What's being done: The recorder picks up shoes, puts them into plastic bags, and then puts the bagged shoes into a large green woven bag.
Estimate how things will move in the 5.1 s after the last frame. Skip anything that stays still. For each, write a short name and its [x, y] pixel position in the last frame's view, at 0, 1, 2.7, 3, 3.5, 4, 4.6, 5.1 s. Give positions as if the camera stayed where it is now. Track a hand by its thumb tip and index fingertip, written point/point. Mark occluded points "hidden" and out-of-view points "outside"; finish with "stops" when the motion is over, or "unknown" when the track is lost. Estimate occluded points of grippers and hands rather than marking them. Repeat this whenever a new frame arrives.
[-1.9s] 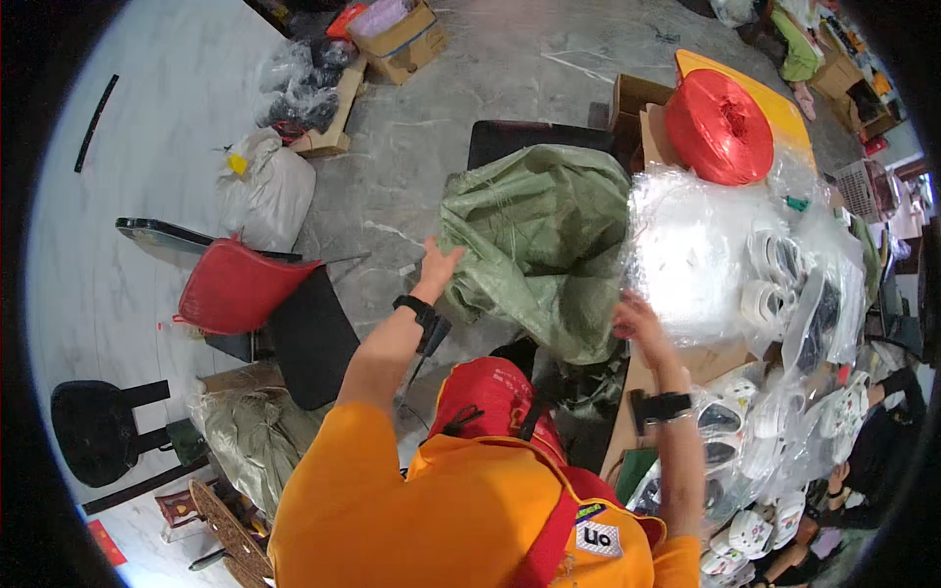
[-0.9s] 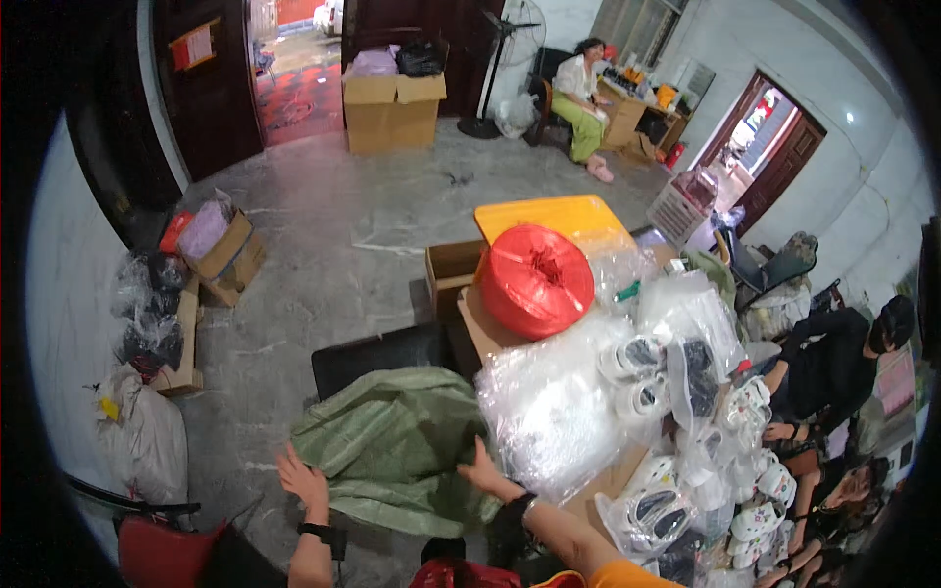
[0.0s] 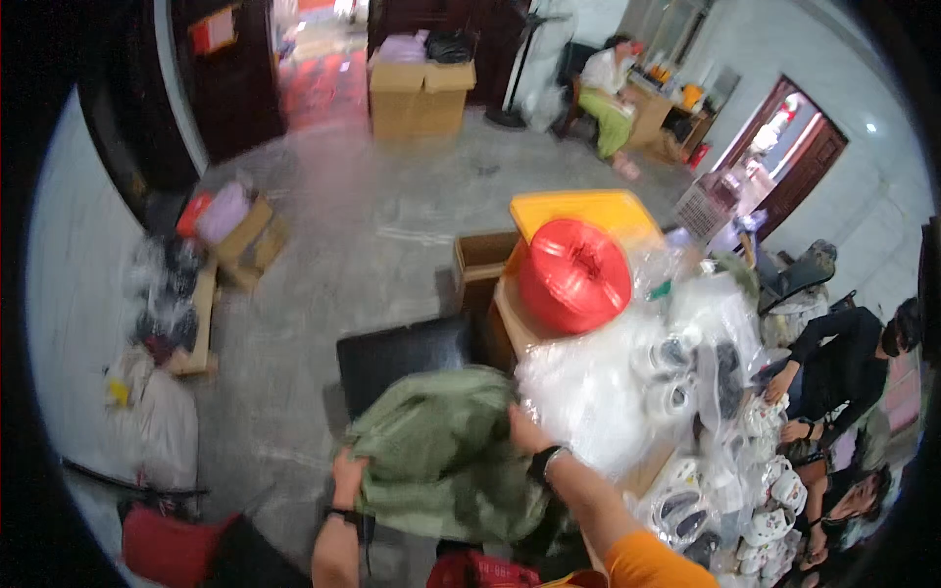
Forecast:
large green woven sack: [441, 453] [447, 472] [420, 476] [416, 451] stops
left hand: [362, 463]/[351, 451] [355, 449]/[362, 441] [413, 526]/[419, 528] [414, 518]/[411, 505] [538, 502]/[537, 492] [741, 557]/[759, 526] [556, 574]/[549, 563] [570, 574]/[569, 562]
right hand: [507, 422]/[504, 406] [500, 419]/[506, 417] [483, 509]/[485, 501] [467, 504]/[463, 489] [547, 523]/[547, 501] outside [670, 569]/[669, 559] outside

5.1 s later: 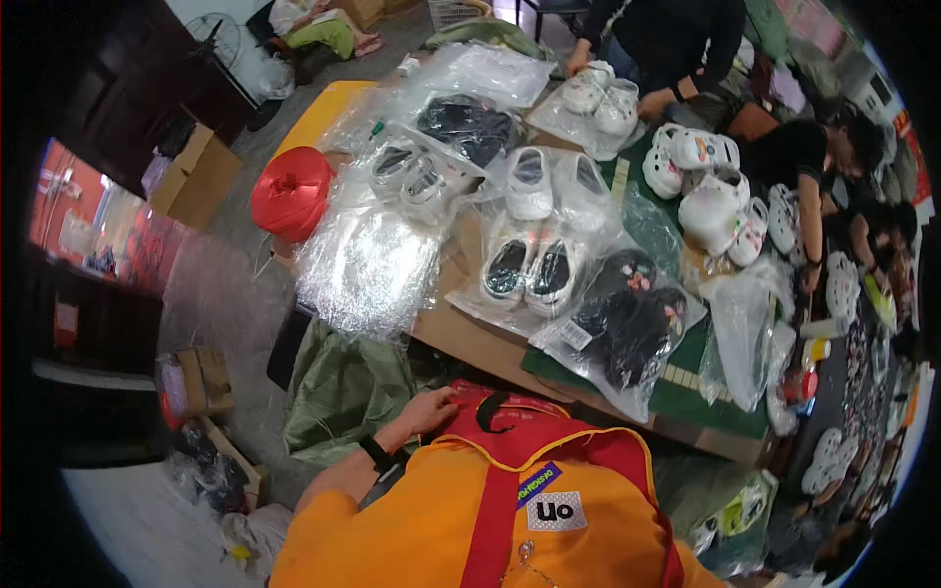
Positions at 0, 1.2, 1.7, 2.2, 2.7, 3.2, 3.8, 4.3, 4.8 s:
bagged pair of black clogs: [625, 319] [634, 318] [659, 268] [411, 391] [383, 417] [392, 409] [386, 424] [410, 410] [410, 410]
left hand: [457, 406]/[457, 394] [616, 322]/[592, 319] [610, 323]/[590, 278] [380, 446]/[397, 431] [354, 456]/[364, 443] [354, 430]/[364, 425] [375, 441]/[358, 416] [372, 448]/[368, 436] [354, 415]/[353, 404]
right hand: [600, 432]/[602, 424] [646, 376]/[643, 364] [659, 389]/[693, 346] [452, 445]/[428, 378] [390, 387]/[392, 386] [436, 411]/[439, 409] [433, 395]/[438, 393] [436, 386]/[439, 383] [413, 389]/[401, 379]

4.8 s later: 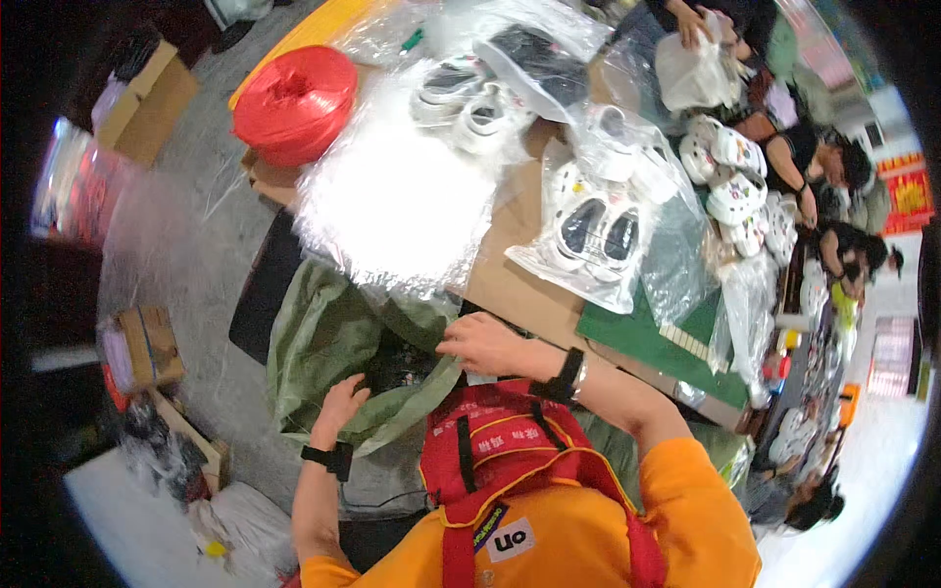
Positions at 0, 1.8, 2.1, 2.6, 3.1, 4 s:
large green woven sack: [357, 356] [350, 317] [350, 317] [351, 331] [319, 376] [370, 346]
bagged pair of white clogs: [591, 231] [409, 406] [334, 416] [359, 385] [398, 365] hidden
left hand: [368, 389]/[360, 373] [336, 453]/[347, 449] [300, 452]/[299, 433] [335, 395]/[313, 371] [393, 360]/[374, 332] [499, 257]/[498, 252]
right hand: [466, 356]/[450, 344] [468, 448]/[449, 431] [426, 420]/[406, 384] [462, 399]/[462, 398] [473, 439]/[461, 440] [576, 322]/[572, 307]

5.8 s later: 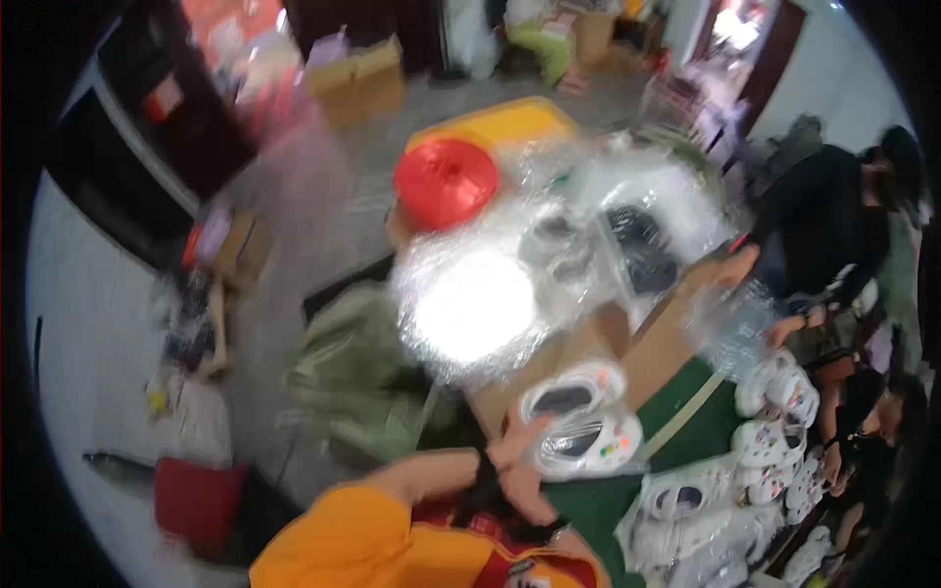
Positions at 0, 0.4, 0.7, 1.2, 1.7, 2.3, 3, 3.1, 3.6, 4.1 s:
large green woven sack: [365, 375] [365, 375] [365, 375] [365, 375] [365, 375] [333, 330] [363, 363] [366, 368] [424, 405] [424, 405]
bagged pair of white clogs: [578, 422] [551, 457] [537, 462] [401, 433] [362, 396] [389, 388] [393, 375] [393, 375] hidden hidden
left hand: [552, 427]/[533, 408] [534, 474]/[496, 427] [544, 467]/[552, 416] [494, 339]/[520, 324] [330, 407]/[335, 404] [401, 408]/[373, 403] [362, 418]/[359, 404] [353, 416]/[353, 401] [380, 385]/[380, 381] [648, 483]/[648, 468]
right hand: [498, 489]/[503, 479] [479, 503]/[478, 488] [435, 499]/[432, 495] [741, 461]/[754, 452] [423, 449]/[426, 435] [432, 447]/[435, 427] [434, 443]/[444, 417] [437, 439]/[448, 413] [501, 460]/[524, 439] [639, 564]/[634, 560]

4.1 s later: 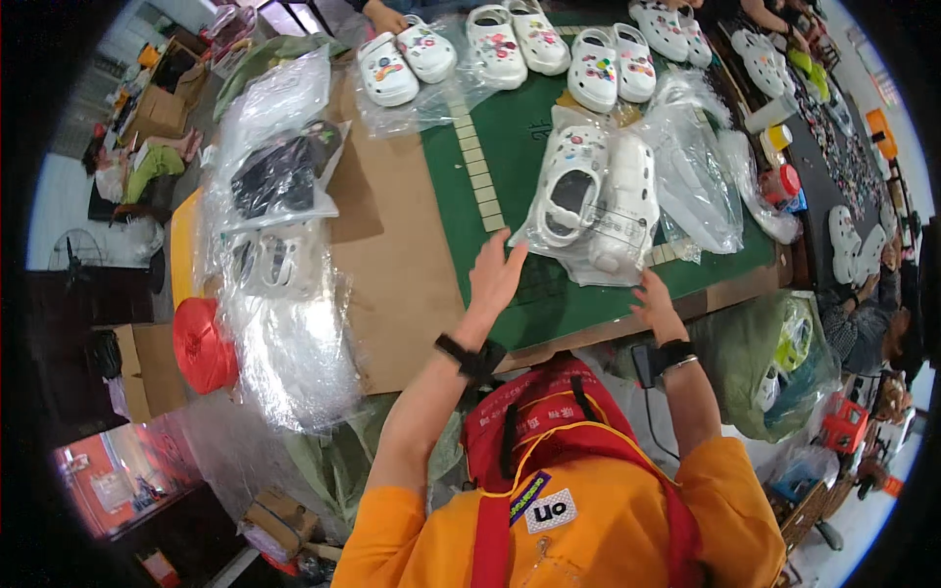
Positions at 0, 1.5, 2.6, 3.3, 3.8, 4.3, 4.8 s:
bagged pair of white clogs with charms: [593, 198] [548, 256] [542, 251] [544, 250] [543, 262] [545, 250] [548, 255]
left hand: [521, 245]/[508, 235] [586, 288]/[561, 250] [534, 293]/[535, 274] [534, 329]/[535, 309] [563, 336]/[553, 313] [585, 307]/[560, 277] [582, 281]/[547, 259]
right hand: [646, 267]/[643, 266] [600, 283]/[589, 277] [556, 246]/[552, 226] [590, 317]/[580, 301] [580, 331]/[571, 317] [599, 336]/[593, 309] [602, 334]/[601, 311]

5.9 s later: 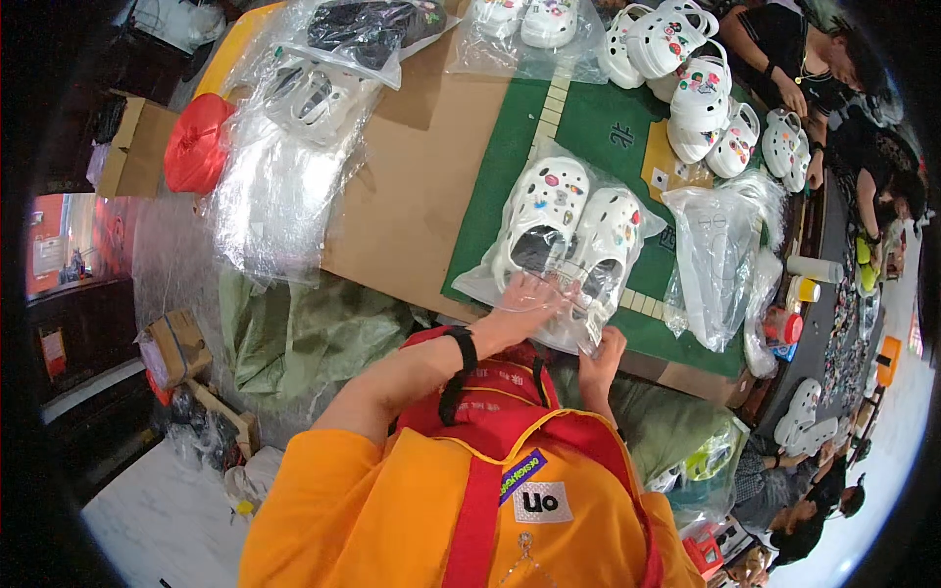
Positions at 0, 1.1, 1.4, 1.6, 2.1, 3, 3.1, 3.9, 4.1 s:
bagged pair of white clogs with charms: [570, 243] [568, 239] [572, 225] [568, 248] [564, 226] [569, 237] [573, 244] [580, 254] [592, 254]
left hand: [550, 308]/[575, 294] [527, 279]/[528, 268] [532, 275]/[542, 262] [523, 291]/[536, 278] [558, 320]/[570, 278] [559, 304]/[554, 294] [563, 309]/[558, 299] [593, 320]/[589, 300] [591, 319]/[587, 299]
right hand: [579, 343]/[597, 329] [583, 306]/[585, 283] [594, 292]/[604, 273] [587, 300]/[600, 282] [584, 277]/[597, 267] [596, 320]/[612, 282] [593, 325]/[616, 287] [554, 340]/[557, 320] unknown

